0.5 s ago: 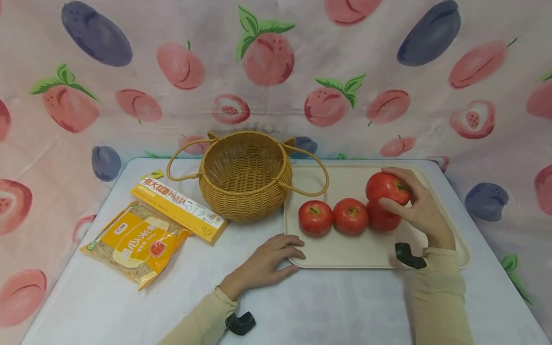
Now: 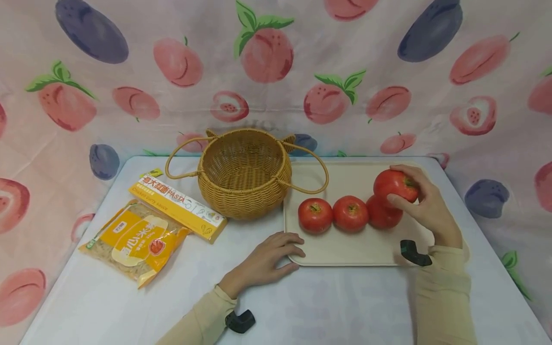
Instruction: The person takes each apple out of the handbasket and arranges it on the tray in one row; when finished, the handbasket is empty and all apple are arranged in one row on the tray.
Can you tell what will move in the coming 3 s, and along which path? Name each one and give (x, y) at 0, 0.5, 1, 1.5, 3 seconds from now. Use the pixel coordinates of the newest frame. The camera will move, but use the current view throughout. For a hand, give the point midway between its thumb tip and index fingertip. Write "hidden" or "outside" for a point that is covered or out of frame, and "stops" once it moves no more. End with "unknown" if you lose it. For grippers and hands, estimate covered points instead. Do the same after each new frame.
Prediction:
red apple: (395, 189) (404, 190) (414, 192) (420, 195) hidden
right hand: (391, 182) (401, 182) (410, 183) (415, 185) unknown

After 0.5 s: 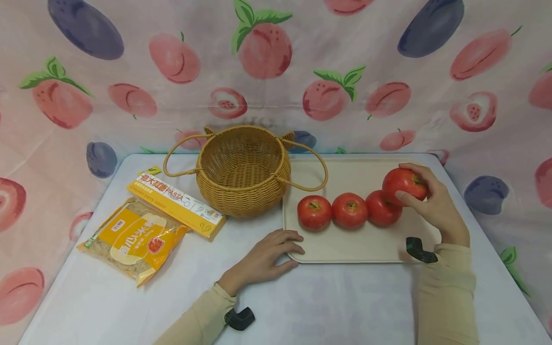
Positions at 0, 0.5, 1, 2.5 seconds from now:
red apple: (404, 187) (414, 189) (419, 192) hidden
right hand: (400, 179) (410, 180) (415, 182) unknown

